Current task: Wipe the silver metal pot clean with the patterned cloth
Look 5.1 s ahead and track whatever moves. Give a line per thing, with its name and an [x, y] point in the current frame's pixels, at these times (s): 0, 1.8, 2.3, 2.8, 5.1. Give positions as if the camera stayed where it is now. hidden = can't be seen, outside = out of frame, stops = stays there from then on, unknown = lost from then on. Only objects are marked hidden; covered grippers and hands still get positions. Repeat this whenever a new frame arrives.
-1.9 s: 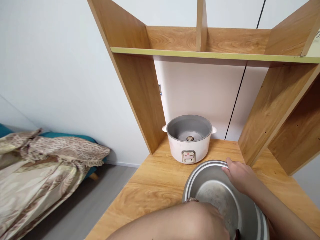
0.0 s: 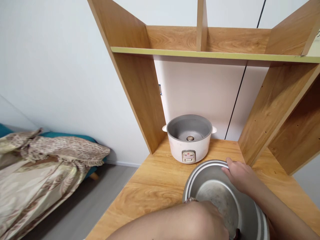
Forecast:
patterned cloth: [191, 201] [235, 234] [192, 200] hidden hidden

